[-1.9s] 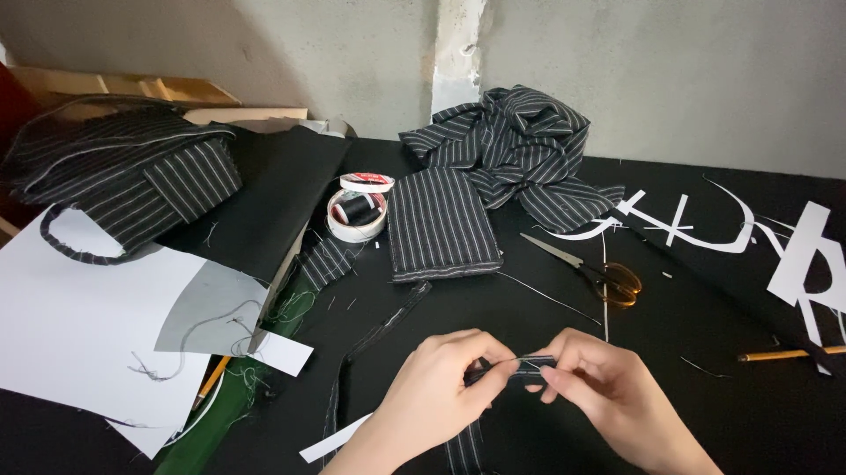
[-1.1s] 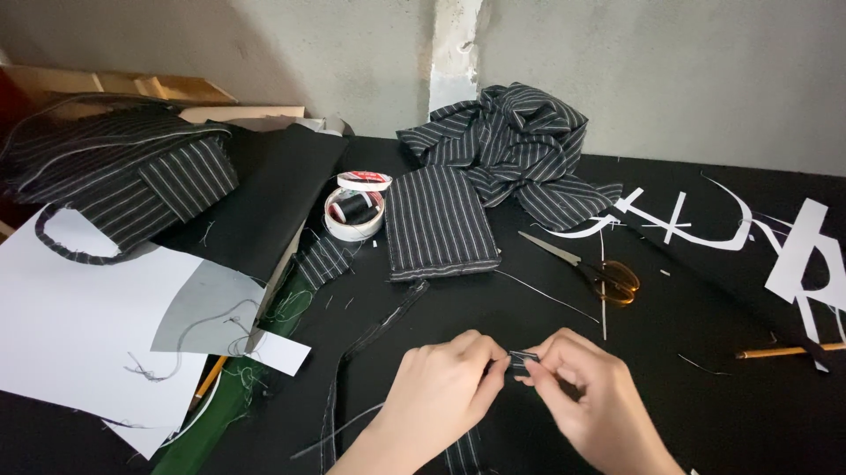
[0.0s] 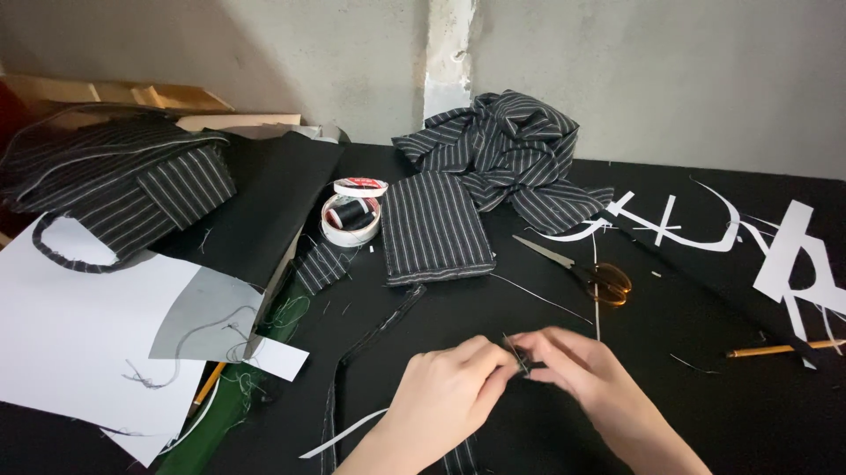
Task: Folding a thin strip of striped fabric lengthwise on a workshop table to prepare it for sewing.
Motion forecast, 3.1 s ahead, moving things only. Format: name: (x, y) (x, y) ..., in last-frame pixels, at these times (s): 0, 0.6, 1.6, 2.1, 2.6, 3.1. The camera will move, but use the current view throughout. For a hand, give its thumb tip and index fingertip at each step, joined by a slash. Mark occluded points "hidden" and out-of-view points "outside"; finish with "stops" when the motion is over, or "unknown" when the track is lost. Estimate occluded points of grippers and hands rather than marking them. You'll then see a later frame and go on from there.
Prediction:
thin striped fabric strip with white backing: (516, 359) (520, 366) (504, 370) (490, 383) (495, 440) (493, 398)
left hand: (507, 366)/(503, 371) (509, 369)/(505, 370) (514, 369)/(511, 380) (523, 380)/(529, 385) (501, 422)/(483, 430) (466, 368)/(505, 340)
right hand: (529, 348)/(505, 349) (577, 318)/(569, 316) (807, 265)/(789, 264) (689, 285)/(676, 277) (493, 414)/(492, 415) (532, 384)/(564, 398)

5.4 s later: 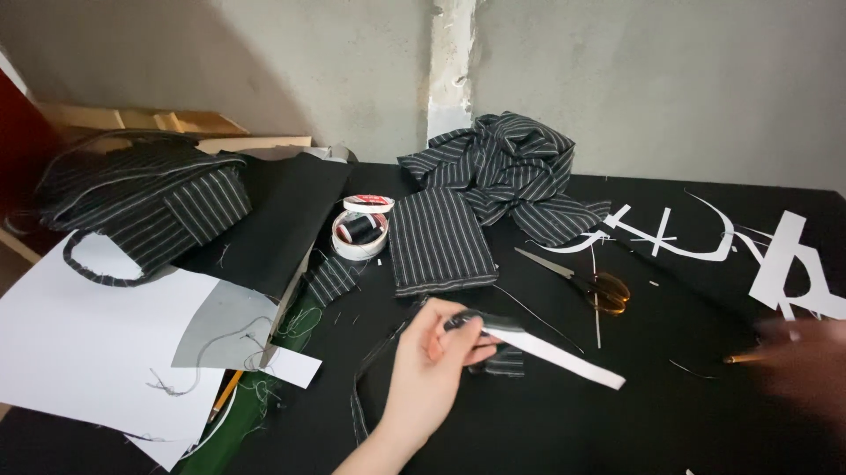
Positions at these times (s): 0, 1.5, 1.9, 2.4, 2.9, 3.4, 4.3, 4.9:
thin striped fabric strip with white backing: (496, 330) (520, 360) (527, 355) (522, 354) (520, 354) (523, 355) (521, 362) (526, 347)
sewing needle with thread: hidden hidden (545, 322) (532, 343) (525, 361) (526, 359) (519, 366) (544, 342)
left hand: (476, 325)/(478, 326) (512, 362)/(516, 355) (508, 359)/(511, 344) (510, 359)/(501, 349) (513, 361)/(508, 348) (514, 360)/(509, 352) (513, 372)/(510, 380) (505, 352)/(496, 342)
right hand: (730, 347)/(696, 338) (538, 370)/(544, 375) (558, 351)/(555, 350) (545, 354)/(545, 362) (537, 365)/(551, 390) (536, 367)/(543, 391) (532, 363)/(529, 388) (554, 351)/(546, 365)

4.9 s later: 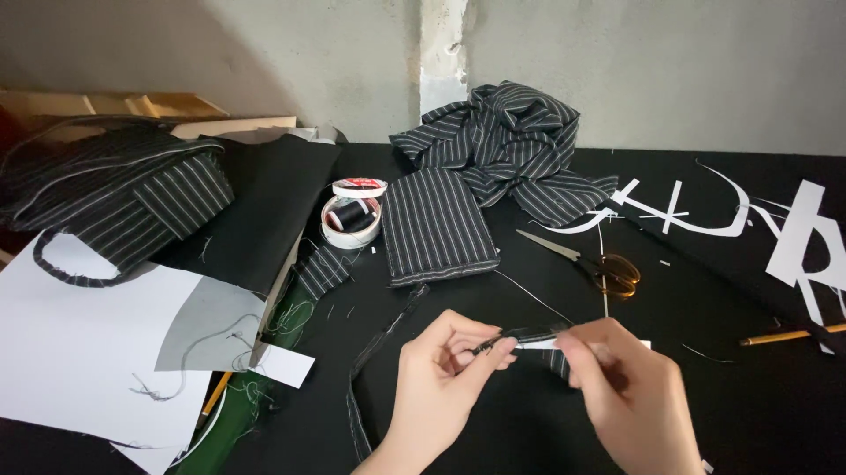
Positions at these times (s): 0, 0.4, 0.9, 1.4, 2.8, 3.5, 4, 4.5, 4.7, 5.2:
sewing needle with thread: (553, 334) (544, 335) (536, 337) (533, 348) (520, 342) (512, 341) (507, 342) (508, 347) (511, 345) (502, 334)
left hand: (510, 348)/(500, 337) (508, 346)/(500, 335) (509, 347)/(500, 337) (517, 356)/(506, 351) (497, 347)/(490, 365) (502, 352)/(491, 368) (497, 351)/(485, 366) (504, 358)/(492, 372) (509, 361)/(498, 372) (508, 360)/(503, 372)
right hand: (564, 344)/(555, 359) (557, 351)/(541, 354) (556, 355)/(542, 355) (553, 360)/(556, 389) (533, 354)/(535, 358) (530, 352)/(523, 356) (516, 356)/(509, 363) (521, 356)/(516, 373) (524, 357)/(520, 364) (521, 359)/(526, 384)

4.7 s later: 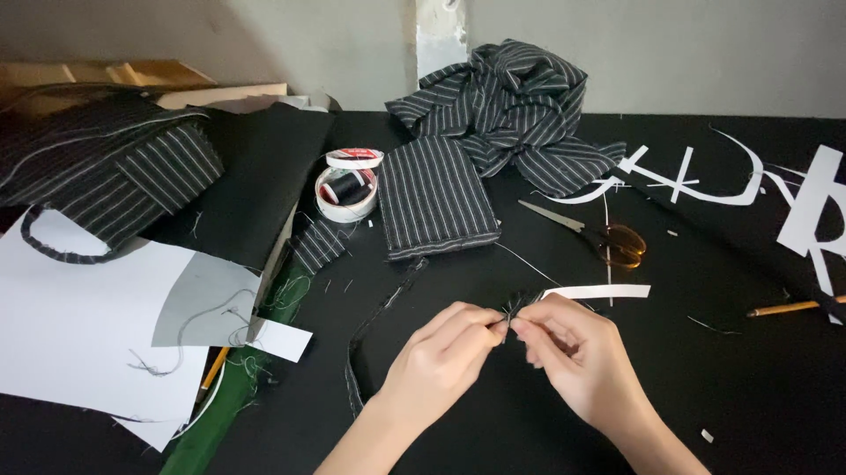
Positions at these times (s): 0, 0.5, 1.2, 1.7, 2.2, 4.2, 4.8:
thin striped fabric strip with white backing: (518, 305) (525, 303) (550, 315) (550, 339) (552, 350) (525, 394) (513, 382)
left hand: (502, 330)/(491, 342) (502, 330)/(497, 342) (494, 321)/(482, 342) (503, 339)/(488, 341) (508, 353)/(496, 339) (508, 379)/(504, 363) (488, 329)/(489, 301)
right hand: (519, 326)/(514, 333) (516, 328)/(521, 353) (622, 192)/(628, 200) unknown

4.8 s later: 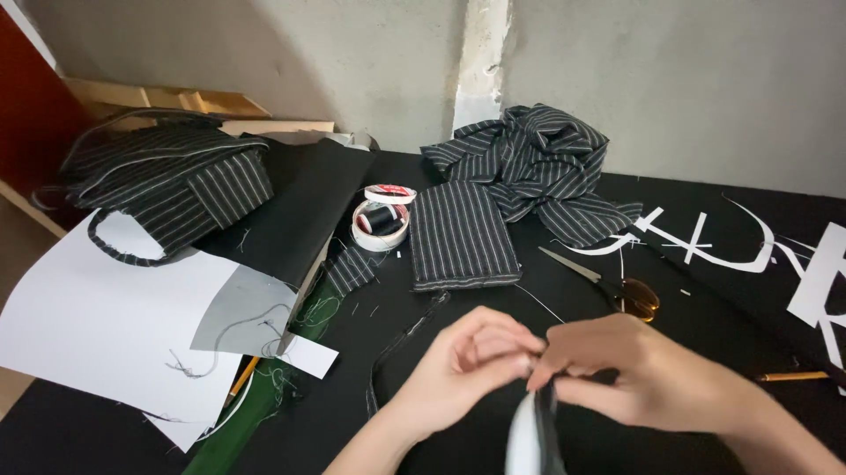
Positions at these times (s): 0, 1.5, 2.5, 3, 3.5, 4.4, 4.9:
thin striped fabric strip with white backing: (543, 416) (557, 392) (533, 413) (527, 399) (515, 382) stops
right hand: (544, 398)/(532, 392) (602, 393)/(623, 408) (581, 428)/(610, 439) (560, 417)/(580, 427) (573, 399)/(578, 410) (569, 395)/(579, 409) (569, 392)/(582, 407)

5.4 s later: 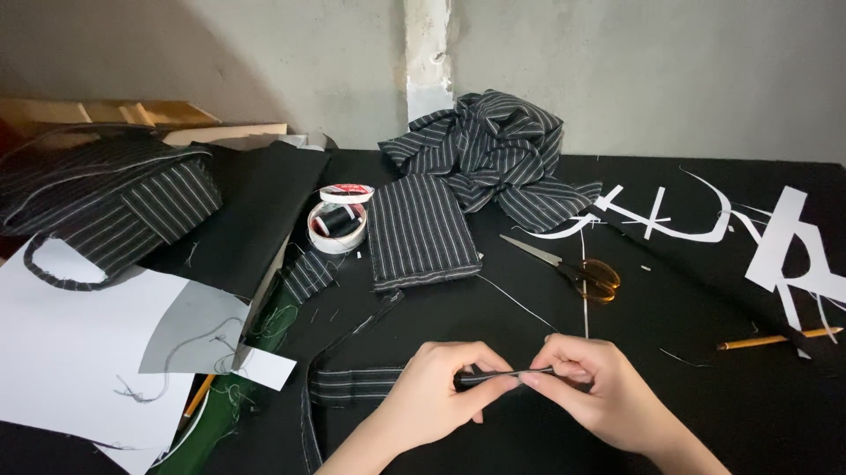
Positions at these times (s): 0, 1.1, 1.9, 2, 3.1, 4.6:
thin striped fabric strip with white backing: (469, 379) (460, 368) (462, 370) (461, 370) (392, 382) (386, 374)
left hand: (516, 380)/(512, 384) (500, 371)/(502, 373) (501, 371)/(501, 373) (500, 370)/(501, 372) (474, 372)/(479, 387) (512, 384)/(508, 380)
right hand: (526, 378)/(538, 390) (525, 379)/(537, 404) (526, 379)/(531, 404) (527, 378)/(532, 403) (508, 366)/(515, 387) (519, 367)/(505, 375)

